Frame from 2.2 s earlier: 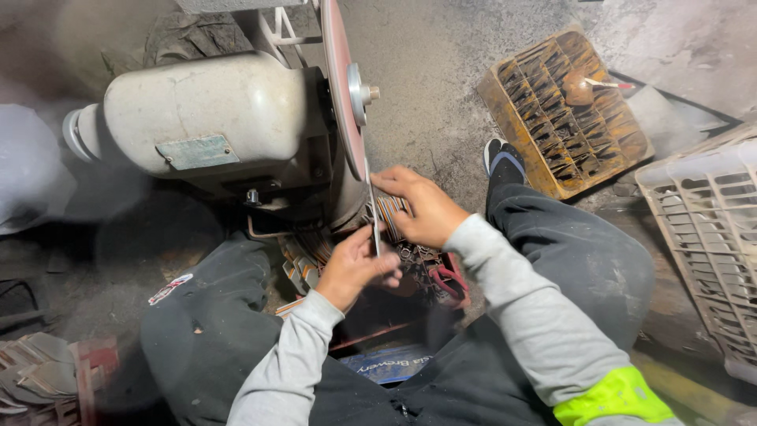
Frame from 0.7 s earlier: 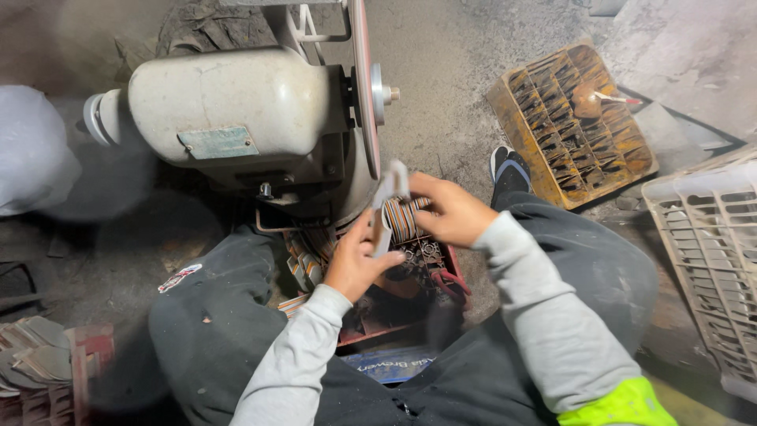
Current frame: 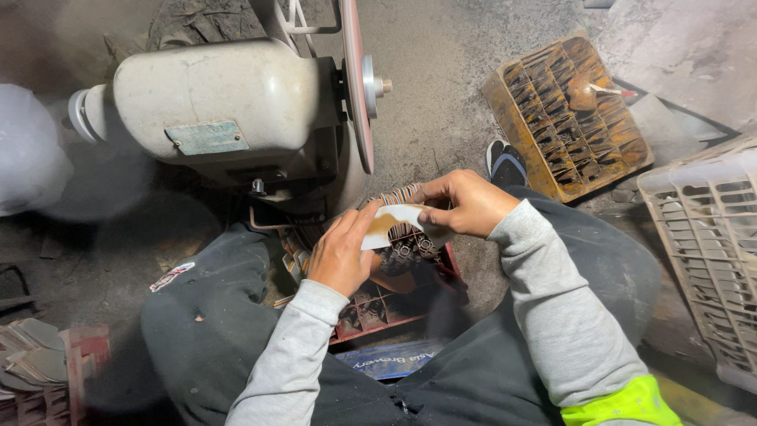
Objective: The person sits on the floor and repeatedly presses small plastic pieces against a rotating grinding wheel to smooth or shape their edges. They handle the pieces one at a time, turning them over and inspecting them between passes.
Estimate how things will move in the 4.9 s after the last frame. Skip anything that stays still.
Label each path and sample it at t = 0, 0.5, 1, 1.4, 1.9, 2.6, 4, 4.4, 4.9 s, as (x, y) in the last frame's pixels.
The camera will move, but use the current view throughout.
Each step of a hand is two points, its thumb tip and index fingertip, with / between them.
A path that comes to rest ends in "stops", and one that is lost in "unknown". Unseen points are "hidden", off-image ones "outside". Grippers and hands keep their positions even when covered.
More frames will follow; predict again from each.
white curved plastic piece: (395, 218) (402, 180) (381, 158) (378, 171) (420, 203) (442, 251) (433, 244) stops
orange curved plastic piece: (395, 282) (395, 282) (395, 282) (395, 282) (395, 282) (372, 266) (378, 174) (402, 211) (377, 163)
left hand: (368, 247)/(370, 197) (410, 237)/(400, 206) (386, 203)/(385, 199) (385, 221)/(392, 200) (393, 270)/(381, 226) (376, 267)/(362, 234) (392, 220)/(394, 199) (400, 257)/(389, 221) (387, 205)/(390, 196)
right hand: (426, 217)/(414, 207) (406, 203)/(423, 193) (395, 171)/(381, 131) (396, 194)/(373, 146) (430, 202)/(428, 189) (405, 266)/(403, 260) (395, 177)/(379, 137) (424, 213)/(402, 190) (382, 169)/(374, 127)

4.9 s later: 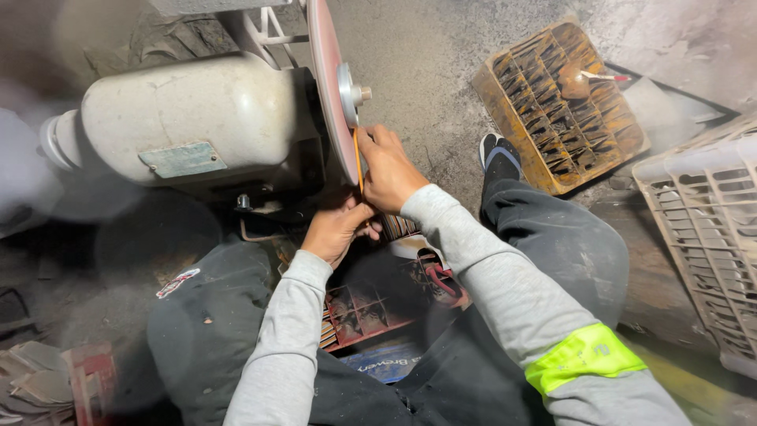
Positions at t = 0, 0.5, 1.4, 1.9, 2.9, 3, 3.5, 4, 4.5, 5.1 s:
orange curved plastic piece: (358, 166) (364, 208) (360, 182) (362, 178) (383, 210) (379, 199) (358, 169) (381, 224) (380, 203) (392, 223)
left hand: (372, 207)/(376, 197) (388, 259)/(381, 228) (384, 244)/(384, 223) (382, 232)/(382, 210) (381, 261)/(361, 225) (384, 248)/(366, 213) (371, 210)/(372, 202) (389, 271)/(365, 247) (397, 256)/(388, 235) (405, 272)/(384, 250)
right hand: (365, 171)/(354, 128) (386, 228)/(357, 180) (370, 206)/(352, 155) (375, 197)/(356, 146) (412, 223)/(382, 196) (405, 210)/(379, 184) (363, 179)/(353, 130) (402, 260)/(373, 220) (403, 209)/(375, 174) (397, 269)/(388, 232)

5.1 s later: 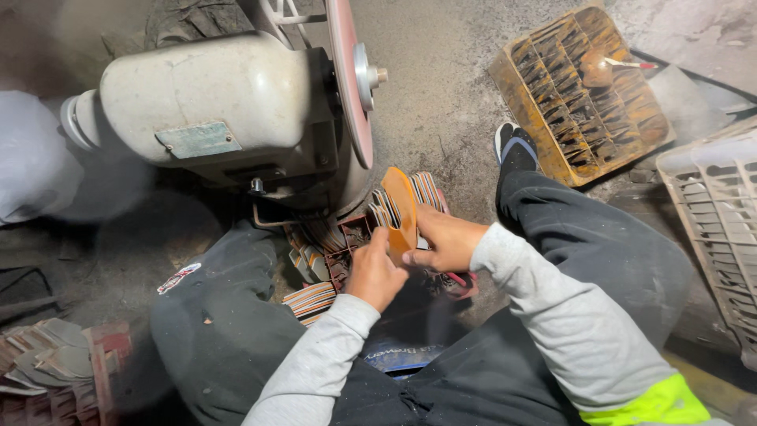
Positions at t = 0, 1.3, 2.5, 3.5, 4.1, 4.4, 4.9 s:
orange curved plastic piece: (405, 213) (372, 178) (374, 189) (380, 209) (376, 172) (389, 201) (373, 167)
left hand: (416, 264)/(395, 241) (385, 213)/(391, 195) (396, 249)/(400, 221) (402, 260)/(372, 213) (394, 223)/(401, 204) (411, 256)/(391, 210) (384, 200)/(393, 184)
right hand: (408, 261)/(400, 223) (393, 180)/(370, 136) (404, 204)/(375, 162) (414, 234)/(391, 198) (392, 187)/(370, 138) (420, 211)/(392, 182) (392, 172)/(362, 122)

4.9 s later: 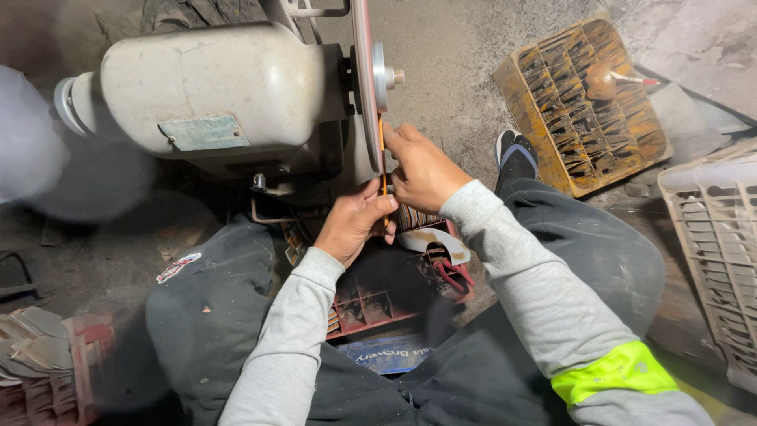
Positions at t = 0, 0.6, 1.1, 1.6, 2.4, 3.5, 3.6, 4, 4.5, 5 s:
orange curved plastic piece: (383, 166) (382, 197) (382, 165) (394, 198) (399, 189) (380, 162) (378, 167) (392, 211) (378, 167) (403, 196)
left hand: (393, 199)/(402, 185) (403, 247)/(371, 198) (395, 198)/(402, 183) (384, 249)/(365, 194) (411, 246)/(403, 211) (397, 213)/(398, 186) (397, 218)/(396, 190) (396, 261)/(389, 228) (399, 232)/(396, 204) (398, 254)/(390, 218)
right hand: (402, 172)/(375, 121) (428, 209)/(407, 186) (403, 169)/(376, 123) (442, 191)/(421, 181) (420, 172)/(402, 161) (402, 164)/(382, 123) (400, 169)/(380, 128) (422, 221)/(393, 194) (398, 182)/(378, 140) (433, 210)/(406, 181)

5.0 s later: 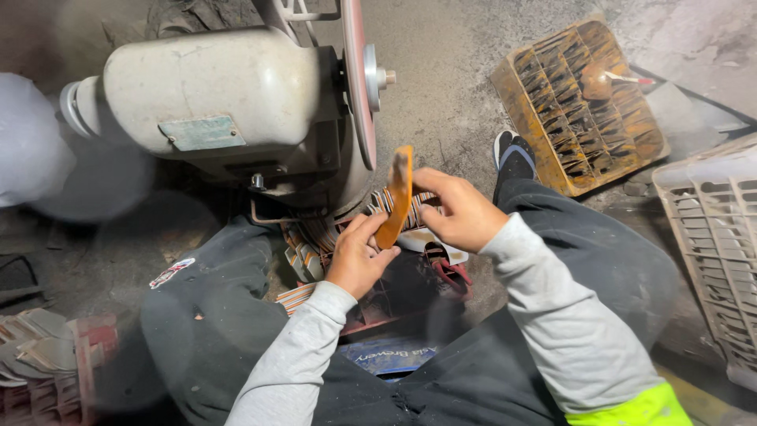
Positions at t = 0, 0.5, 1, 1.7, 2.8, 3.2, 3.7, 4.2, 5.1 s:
orange curved plastic piece: (400, 198) (374, 153) (401, 194) (376, 163) (375, 164) (398, 194) (378, 155) (378, 196) (374, 153)
left hand: (396, 255)/(387, 219) (388, 200)/(392, 185) (385, 252)/(376, 214) (391, 214)/(393, 190) (391, 216)/(397, 206) (388, 253)/(378, 221) (391, 198)/(393, 173) (401, 261)/(400, 239) (389, 190)/(388, 178)
right hand: (429, 211)/(402, 182) (374, 165)/(364, 117) (431, 208)/(402, 190) (398, 174)/(367, 124) (385, 176)/(368, 129) (425, 212)/(401, 186) (378, 162)/(373, 111) (400, 220)/(380, 161) (388, 154)/(369, 116)

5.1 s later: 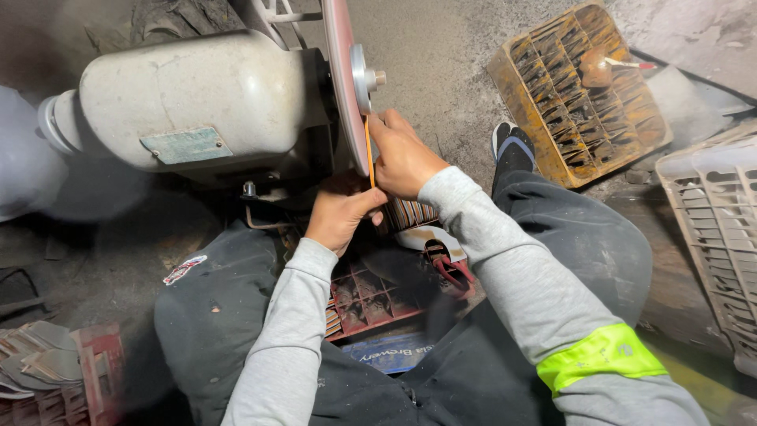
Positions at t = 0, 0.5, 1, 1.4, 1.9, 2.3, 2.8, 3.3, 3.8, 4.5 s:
orange curved plastic piece: (369, 156) (393, 209) (399, 201) (383, 176) (376, 186) (379, 202) (372, 189) (377, 180) (377, 201) (404, 171)
left hand: (385, 194)/(383, 181) (406, 271)/(393, 247) (403, 261)/(372, 194) (396, 220)/(397, 192) (384, 223)/(396, 205) (394, 253)/(379, 209) (387, 242)/(394, 210) (385, 216)/(391, 185) (382, 254)/(360, 207) (419, 243)/(386, 202)
right hand: (383, 157)/(363, 119) (421, 261)/(394, 218) (432, 199)/(419, 181) (399, 177)/(381, 141) (393, 189)/(370, 146) (416, 208)/(387, 182) (390, 200)/(365, 157) (393, 178)/(370, 134) (428, 183)/(401, 171) (413, 193)/(426, 183)

